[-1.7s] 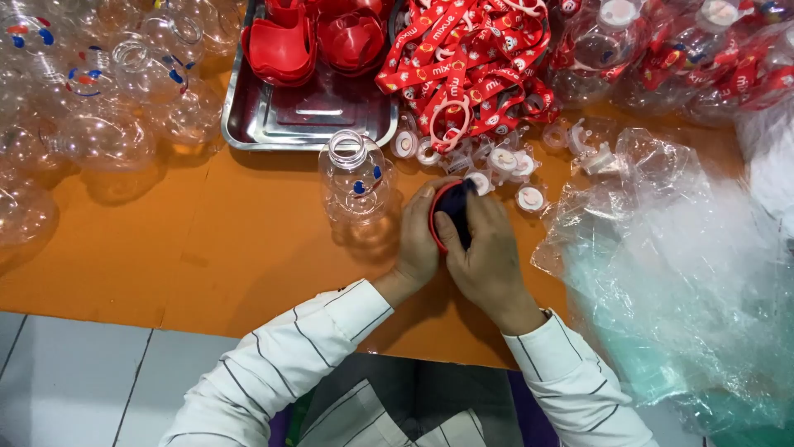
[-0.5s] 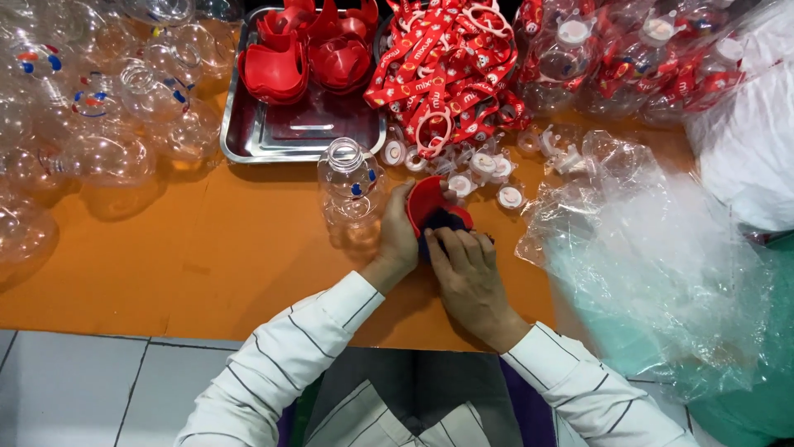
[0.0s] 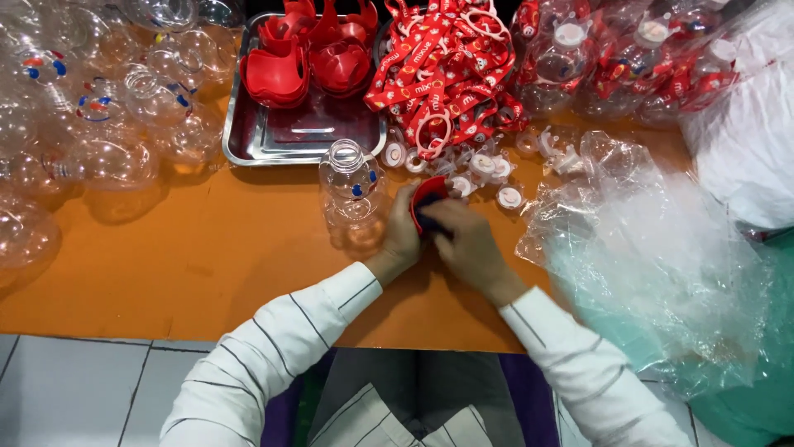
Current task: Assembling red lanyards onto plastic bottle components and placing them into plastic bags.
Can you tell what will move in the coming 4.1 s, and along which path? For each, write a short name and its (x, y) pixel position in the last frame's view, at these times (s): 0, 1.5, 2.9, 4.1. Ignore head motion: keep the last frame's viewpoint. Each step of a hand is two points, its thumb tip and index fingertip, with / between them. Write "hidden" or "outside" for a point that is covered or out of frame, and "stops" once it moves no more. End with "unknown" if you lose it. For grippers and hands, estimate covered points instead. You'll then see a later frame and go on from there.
dark blue cloth: (429, 214) (433, 190) (445, 192) (433, 215)
left hand: (421, 171)/(439, 178) (415, 168)/(430, 177) (425, 180)/(440, 159) (402, 176)/(422, 173)
right hand: (433, 229)/(417, 213) (423, 180)/(428, 170) (452, 197)/(445, 196) (432, 222)/(428, 214)

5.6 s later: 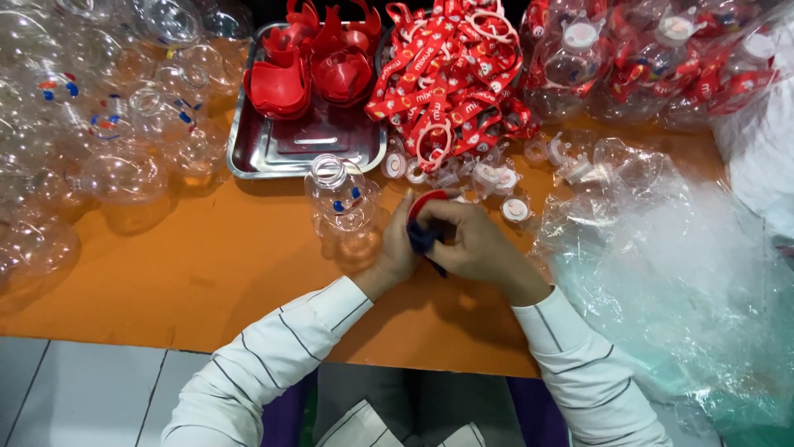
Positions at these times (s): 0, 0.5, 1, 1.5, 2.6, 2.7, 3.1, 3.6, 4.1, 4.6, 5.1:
red plastic cape sleeve: (424, 209) (427, 237) (424, 209) (427, 239) (429, 239) (425, 212) (429, 229) (426, 208) (427, 214) (429, 238) (423, 220)
dark blue cloth: (424, 241) (436, 210) (427, 253) (438, 206) (436, 205) (428, 216) (440, 207) (428, 235) (429, 252) (449, 217) (450, 214)
left hand: (414, 181)/(437, 203) (417, 193)/(425, 216) (430, 176)/(444, 198) (421, 193)/(429, 213) (421, 185)/(435, 196) (418, 184)/(433, 190) (417, 181)/(430, 198) (426, 174)/(455, 192) (417, 176)/(446, 196) (433, 188)/(446, 196) (418, 210)/(438, 178)
right hand: (415, 240)/(413, 232) (445, 204)/(452, 200) (436, 253)/(410, 242) (438, 211)/(450, 207) (438, 212)/(444, 189) (429, 227)/(421, 201) (443, 217)/(452, 202) (419, 243)/(413, 234) (415, 257)/(427, 253) (449, 215)/(455, 210) (439, 210)/(453, 203)

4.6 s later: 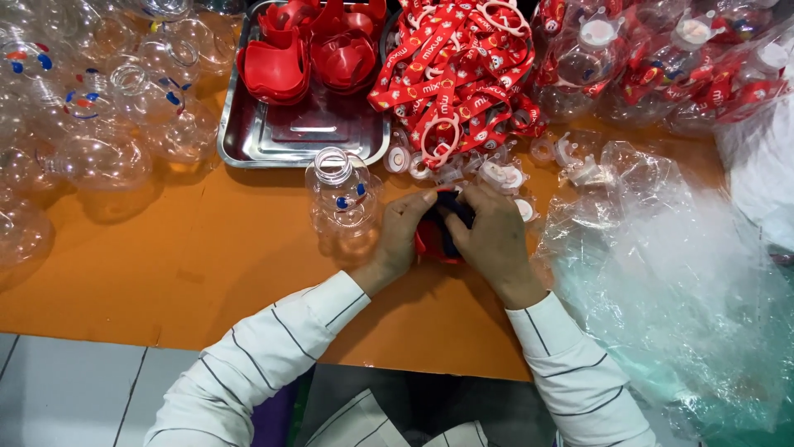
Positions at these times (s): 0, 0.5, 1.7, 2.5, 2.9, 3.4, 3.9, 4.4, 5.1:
red plastic cape sleeve: (432, 238) (430, 221) (431, 220) (441, 205) (441, 205) (436, 218) (453, 234) (469, 225) (462, 188)
dark blue cloth: (452, 216) (453, 214) (444, 209) (456, 220) (442, 222) (476, 191) (495, 191) (540, 175) (458, 199)
left hand: (438, 187)/(451, 195) (426, 211)/(446, 179) (415, 199)/(435, 175) (417, 190)/(432, 163) (419, 192)/(433, 167) (407, 193)/(435, 175) (417, 245)/(434, 213) (482, 256)/(454, 205) (454, 229)/(458, 216)
right hand: (451, 214)/(457, 209) (442, 209)/(456, 202) (443, 220)/(440, 193) (466, 234)/(451, 214) (451, 239)/(441, 215) (489, 180)/(491, 179) (496, 173)/(491, 182) (556, 162)/(546, 171) (447, 219)/(440, 194)

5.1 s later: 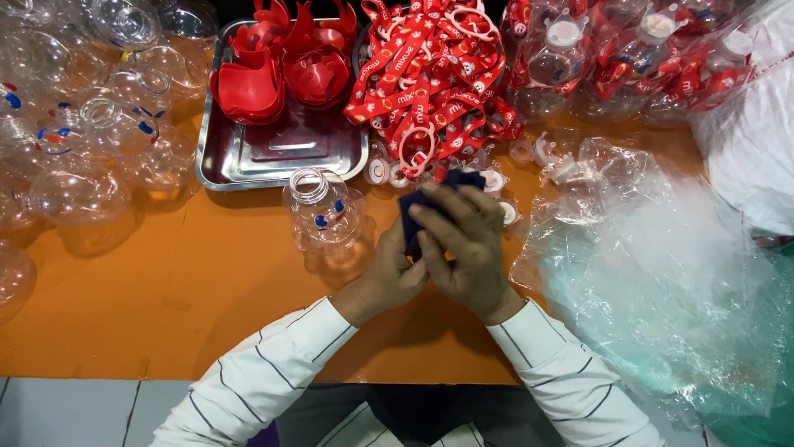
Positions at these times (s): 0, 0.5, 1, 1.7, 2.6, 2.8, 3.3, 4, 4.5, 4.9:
red plastic cape sleeve: (437, 199) hidden hidden hidden (421, 196) (414, 229) (439, 247) (415, 217) (444, 240) (443, 247)
dark blue cloth: (432, 211) (408, 223) (408, 227) (409, 230) (402, 235) (419, 210) (455, 210) (434, 202) (467, 211) (474, 209)
left hand: (433, 240)/(435, 226) (417, 253)/(425, 240) (427, 258)/(428, 219) (431, 266)/(431, 220) (439, 256)/(437, 214) (436, 247)/(439, 223) (460, 280)/(465, 257) (440, 245)/(444, 235) (441, 272)/(449, 252) (439, 256)/(448, 250)
right hand: (422, 232)/(413, 208) (415, 250)/(395, 203) (416, 272)/(396, 205) (417, 279)/(398, 201) (402, 290)/(380, 220) (441, 228)/(415, 186) (449, 214)/(446, 173) (439, 226)/(427, 181) (482, 202)/(460, 216) (492, 180)/(474, 229)

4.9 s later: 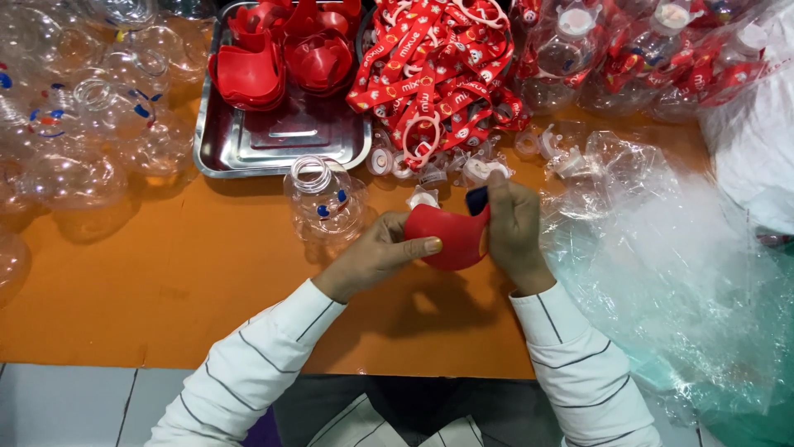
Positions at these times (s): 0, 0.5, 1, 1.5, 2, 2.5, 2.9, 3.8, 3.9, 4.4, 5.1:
red plastic cape sleeve: (447, 237) (417, 192) (434, 208) (435, 206) (441, 223) (432, 219) (429, 219) (427, 213) (428, 211) (431, 198) (457, 193)
dark blue cloth: (478, 200) (430, 216) (471, 204) (515, 198) (468, 202) hidden hidden (441, 208) (441, 209) (439, 218) (490, 195)
left hand: (442, 247)/(451, 240) (416, 197)/(425, 203) (423, 207)/(437, 203) (419, 202)/(436, 194) (435, 227)/(454, 219) (394, 200)/(441, 205) (390, 198)/(438, 210) (373, 194)/(450, 213) (381, 202)/(431, 227) (418, 186)/(436, 206) (443, 209)/(443, 192)
right hand: (497, 170)/(478, 220) (418, 241)/(425, 205) (489, 185)/(469, 155) (569, 153)/(524, 168) (485, 189)/(454, 159) (448, 196)/(433, 172) (437, 191)/(416, 163) (457, 177)/(436, 145) (407, 210)/(407, 192) (461, 183)/(442, 145) (525, 156)/(486, 196)

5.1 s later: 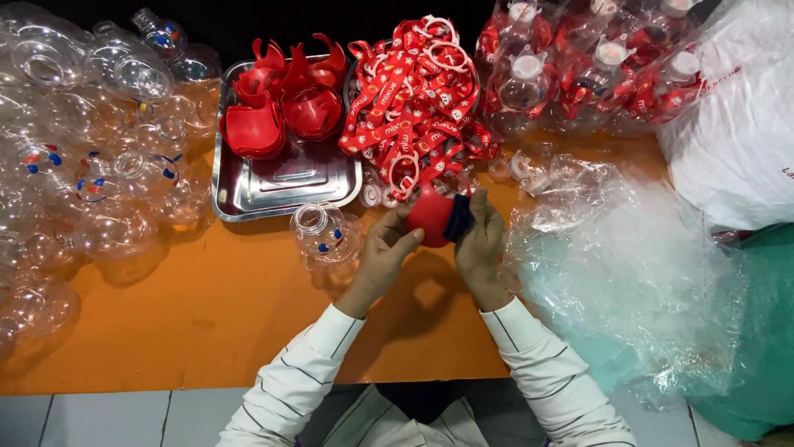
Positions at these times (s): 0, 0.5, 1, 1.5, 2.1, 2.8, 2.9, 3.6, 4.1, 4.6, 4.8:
red plastic cape sleeve: (432, 217) (421, 250) (429, 269) (402, 264) (388, 296) (373, 309) (375, 310) (352, 293) (359, 291) stops
dark blue cloth: (459, 217) (439, 230) (449, 220) (459, 213) (438, 235) stops
clear snowman bottle: (326, 242) (326, 242) (326, 242) (326, 242) (326, 242) (324, 236) (323, 237) (335, 248) (342, 252) (349, 249) (350, 249)
left hand: (421, 232)/(420, 217) (398, 221)/(407, 252) (419, 231)/(404, 267) (375, 257)/(389, 282) (316, 302)/(296, 274) (354, 253)/(303, 198) (343, 261)/(297, 188) (358, 291)/(307, 218) (345, 272)/(320, 222) (343, 273)/(319, 227) (344, 274)/(320, 229)
right hand: (479, 188)/(452, 221) (441, 190)/(441, 229) (465, 189)/(460, 218) (474, 185)/(468, 210) (415, 270)/(401, 283) (396, 287)/(390, 305) (397, 288)/(391, 308) (361, 263)/(362, 285) (366, 249)/(370, 274) (373, 231)/(379, 228) (382, 226)/(375, 219)

